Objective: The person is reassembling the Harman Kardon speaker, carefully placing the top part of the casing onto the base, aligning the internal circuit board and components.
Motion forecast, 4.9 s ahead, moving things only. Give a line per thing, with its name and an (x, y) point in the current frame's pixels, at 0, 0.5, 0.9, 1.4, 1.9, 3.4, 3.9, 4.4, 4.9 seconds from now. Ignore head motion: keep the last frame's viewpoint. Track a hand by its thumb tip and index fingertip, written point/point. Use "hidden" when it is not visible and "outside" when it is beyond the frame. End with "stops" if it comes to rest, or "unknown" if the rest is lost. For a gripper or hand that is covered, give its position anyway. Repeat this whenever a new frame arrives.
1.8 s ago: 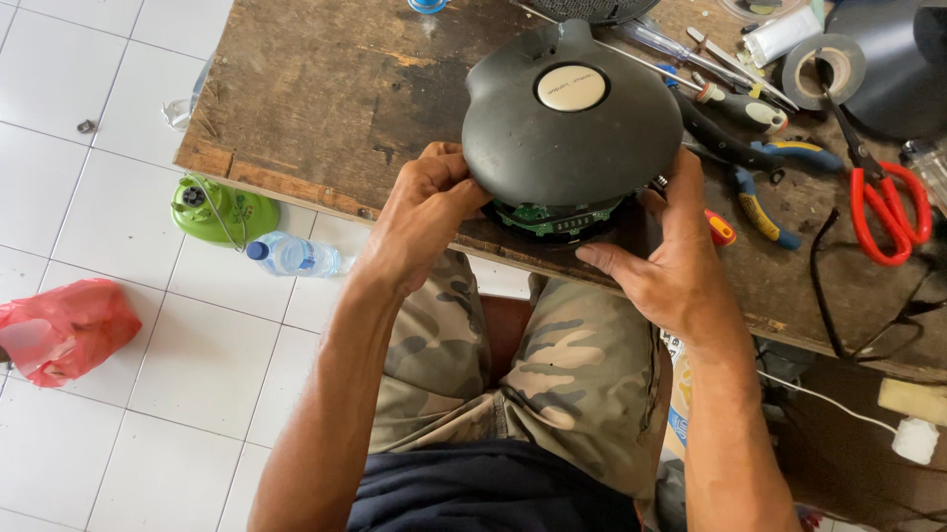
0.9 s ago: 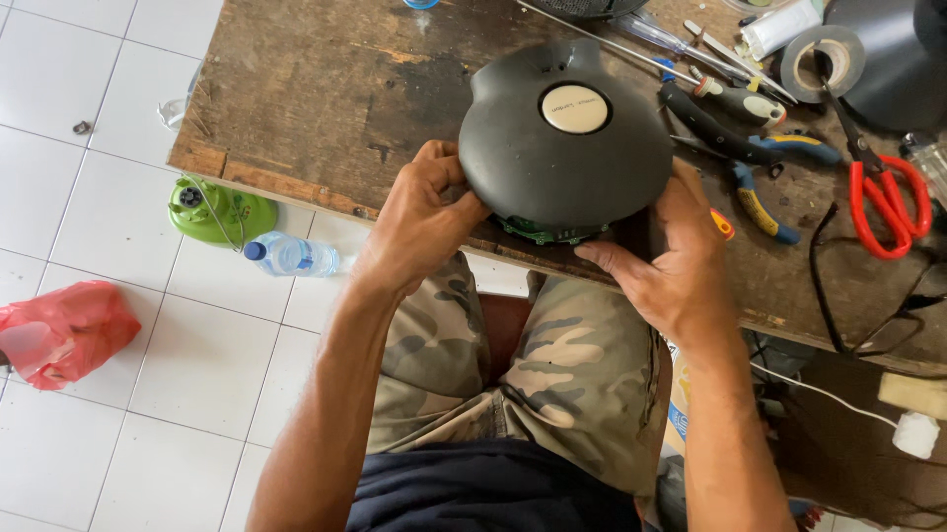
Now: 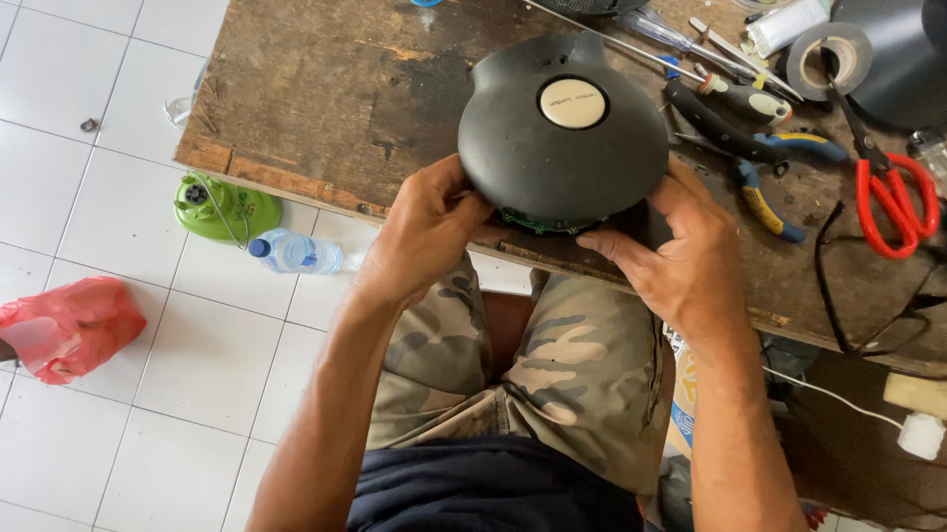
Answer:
dark gray speaker top casing: (564, 130) (559, 138) (561, 127) (562, 117) (560, 106) (545, 86) (545, 85) (548, 88) (550, 93)
speaker base with green circuit board: (550, 226) (546, 232) (546, 219) (553, 209) (555, 199) (543, 181) stops
left hand: (481, 202)/(499, 203) (484, 204)/(465, 180) (475, 195)/(470, 164) (494, 188)/(477, 159) (500, 184)/(498, 187) (462, 154)/(468, 156) (463, 152)/(465, 157) (473, 150)/(483, 146) (463, 155)/(465, 166)
right hand: (578, 235)/(616, 172) (576, 232)/(614, 164) (583, 228)/(614, 162) (632, 191)/(641, 163) (629, 180)/(641, 161) (585, 185)/(615, 154) (582, 190)/(611, 162) stops

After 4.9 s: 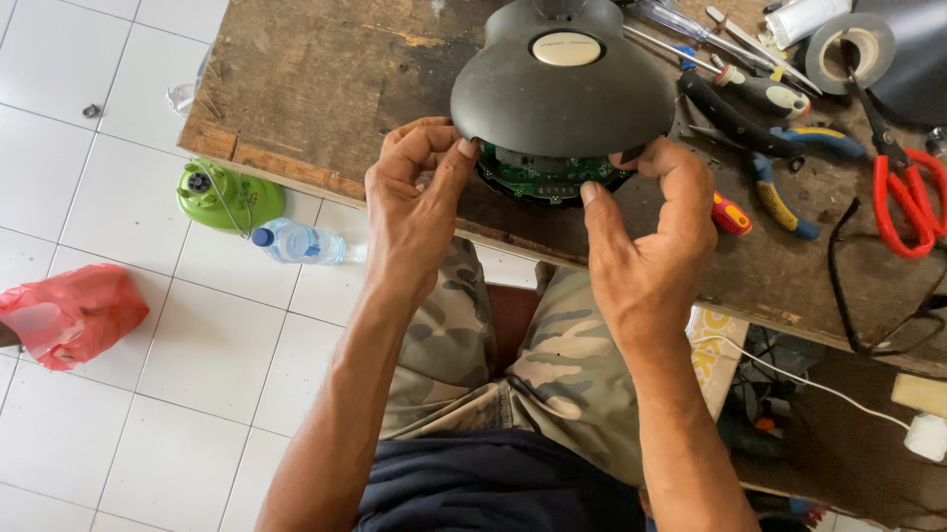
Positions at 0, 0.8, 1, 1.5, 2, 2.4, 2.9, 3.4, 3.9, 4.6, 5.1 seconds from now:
dark gray speaker top casing: (562, 80) (561, 69) (560, 71) (569, 88) (569, 79) (571, 84) (566, 95) (569, 106) (570, 87) (564, 79) (559, 80)
speaker base with green circuit board: (553, 179) (553, 174) (555, 176) (558, 185) (559, 177) (560, 182) (553, 195) (554, 201) (561, 187) (561, 177) (556, 176)
left hand: (472, 144)/(473, 155) (484, 142)/(482, 142) (488, 144)/(486, 139) (496, 164)/(500, 134) (501, 164)/(504, 140) (502, 168)/(504, 148) (491, 172)/(492, 164) (494, 180)/(502, 158) (519, 185)/(512, 151) (540, 178)/(515, 161) (527, 175)/(515, 162)
right hand: (598, 185)/(627, 160) (585, 188)/(637, 129) (581, 190)/(636, 133) (570, 203)/(630, 121) (578, 188)/(643, 112) (582, 187)/(643, 118) (569, 205)/(646, 135) (567, 206)/(631, 148) (629, 181)/(645, 153) (608, 178)/(621, 134) (615, 162)/(606, 147)

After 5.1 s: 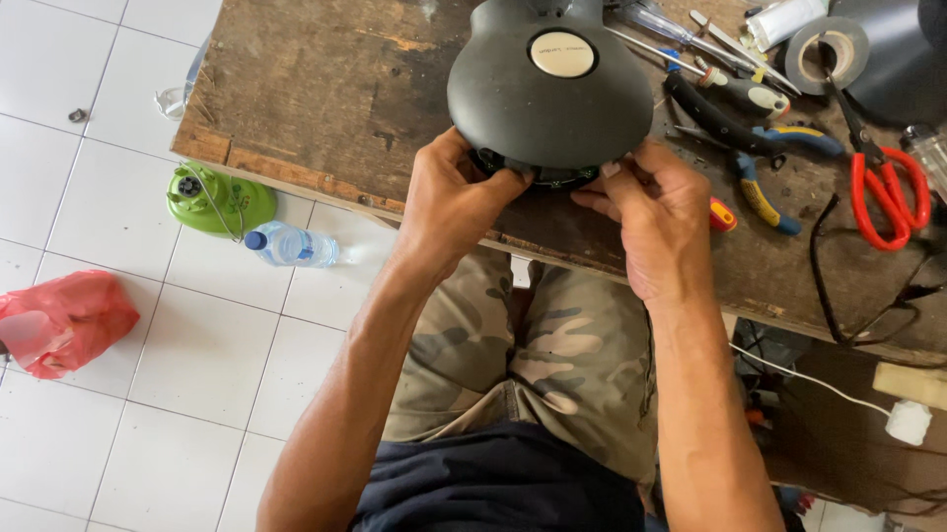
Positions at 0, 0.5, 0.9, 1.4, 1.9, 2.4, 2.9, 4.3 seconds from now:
dark gray speaker top casing: (550, 84) (549, 91) (547, 87) (545, 87) (556, 77) (559, 54) (562, 55) (567, 61)
speaker base with green circuit board: (549, 177) (546, 183) (544, 184) (539, 182) (536, 163) (539, 141) (555, 145) (553, 150)
left hand: (521, 176)/(509, 164) (523, 173)/(509, 144) (530, 179)/(513, 145) (530, 181)/(506, 155) (545, 166)/(532, 141) (546, 137)/(534, 135) (546, 134)/(532, 128) (483, 129)/(481, 142)
right hand: (606, 163)/(597, 149) (578, 176)/(590, 170) (592, 167)/(603, 195) (572, 151)/(583, 143) (595, 160)/(610, 157) (600, 129)/(586, 163) (556, 153)/(560, 125) (539, 157)/(556, 143)

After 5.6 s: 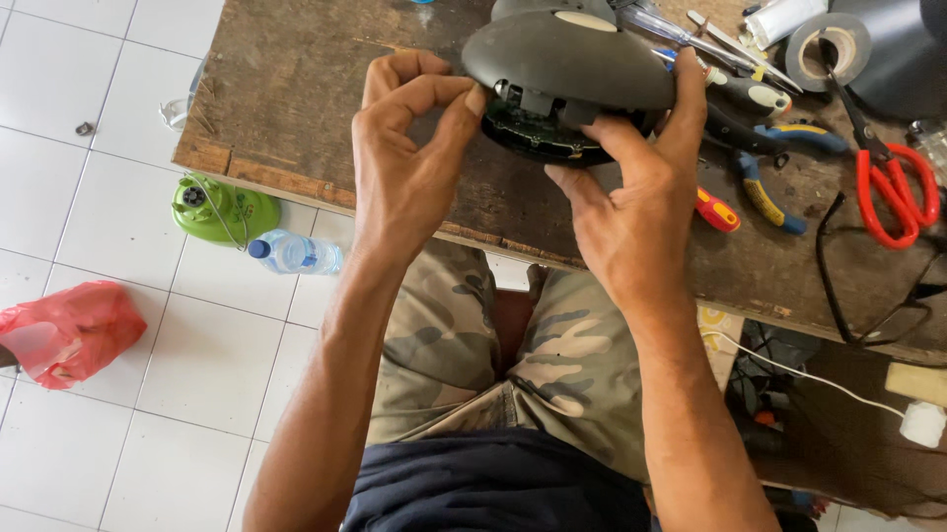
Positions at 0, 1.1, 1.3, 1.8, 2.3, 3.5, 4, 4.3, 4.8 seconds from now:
dark gray speaker top casing: (568, 53) (556, 79) (560, 81) (558, 87) (561, 74) (551, 119) (562, 124) stops
speaker base with green circuit board: (552, 137) (542, 174) (545, 178) (543, 183) (549, 172) hidden hidden hidden hidden
black eyeglasses: (889, 303) (889, 303) (889, 303) (889, 303) (889, 303) (889, 303) (889, 303) (889, 303) (881, 320)
left hand: (475, 94)/(481, 93) (480, 130)/(480, 149) (494, 135)/(496, 141) (501, 132)/(495, 136) (496, 134)/(497, 140) (487, 206)/(484, 170) (478, 223)/(468, 175) (484, 234)/(470, 182) (484, 245)/(468, 190)
right hand: (550, 158)/(576, 132) (542, 171)/(564, 177) (541, 172)/(568, 179) (543, 184)/(561, 190) (552, 174)/(577, 180) (592, 223)/(573, 206) outside (933, 258)/(938, 214) (935, 292)/outside

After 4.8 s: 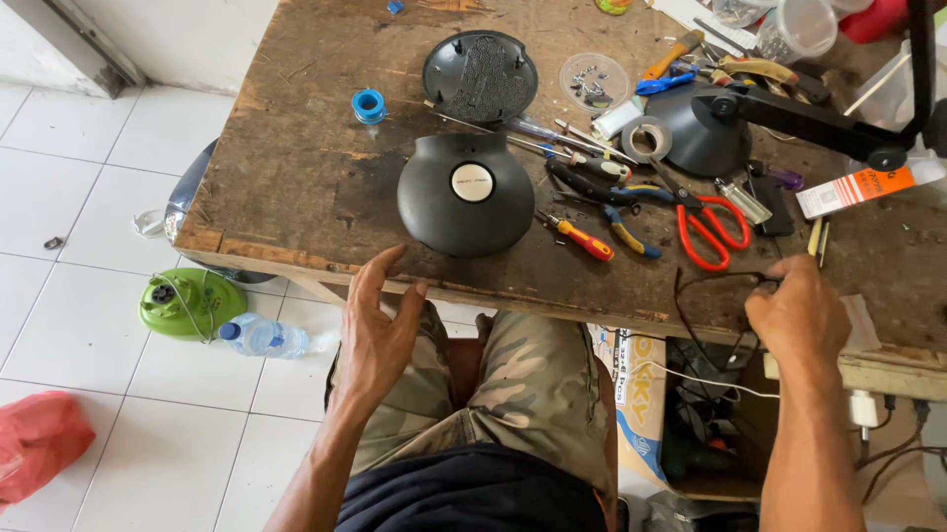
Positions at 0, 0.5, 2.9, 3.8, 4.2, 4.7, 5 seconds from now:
dark gray speaker top casing: (466, 195) (466, 195) (466, 195) (456, 186) (458, 176) (456, 175) (458, 168)
black eyeglasses: (728, 321) (679, 324) hidden hidden hidden hidden hidden
left hand: (418, 287)/(404, 250) (515, 365)/(504, 310) (382, 342)/(355, 295) (427, 248)/(393, 200) (430, 239)/(406, 203) (426, 239)/(420, 213) (427, 235)/(423, 213)
right hand: (764, 297)/(774, 274) (725, 307)/(721, 303) (654, 381)/(663, 309) (484, 243)/(505, 187) (488, 226)/(514, 180) (488, 223)/(515, 179) (491, 215)/(531, 206)

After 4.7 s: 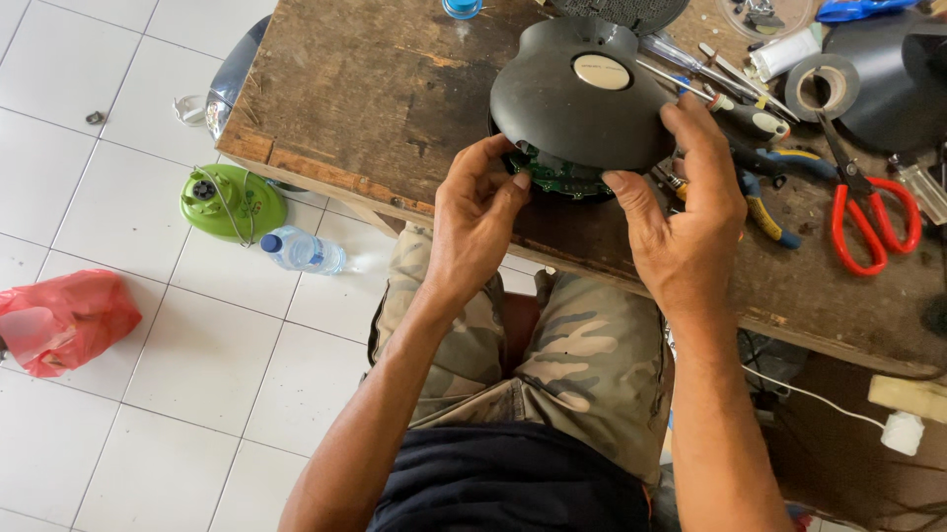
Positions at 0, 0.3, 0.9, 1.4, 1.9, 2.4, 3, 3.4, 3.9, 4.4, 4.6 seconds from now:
left hand: (521, 176)/(516, 141) (525, 171)/(520, 141) (523, 163)/(511, 124) (525, 169)/(501, 119) (521, 173)/(487, 117) (510, 180)/(479, 122) stops
right hand: (615, 169)/(669, 114) (624, 159)/(678, 154) (632, 153)/(647, 156) (632, 154)/(644, 152) (629, 158)/(631, 176) (600, 171)/(600, 194) (589, 175)/(592, 192) (591, 165)/(598, 189) stops

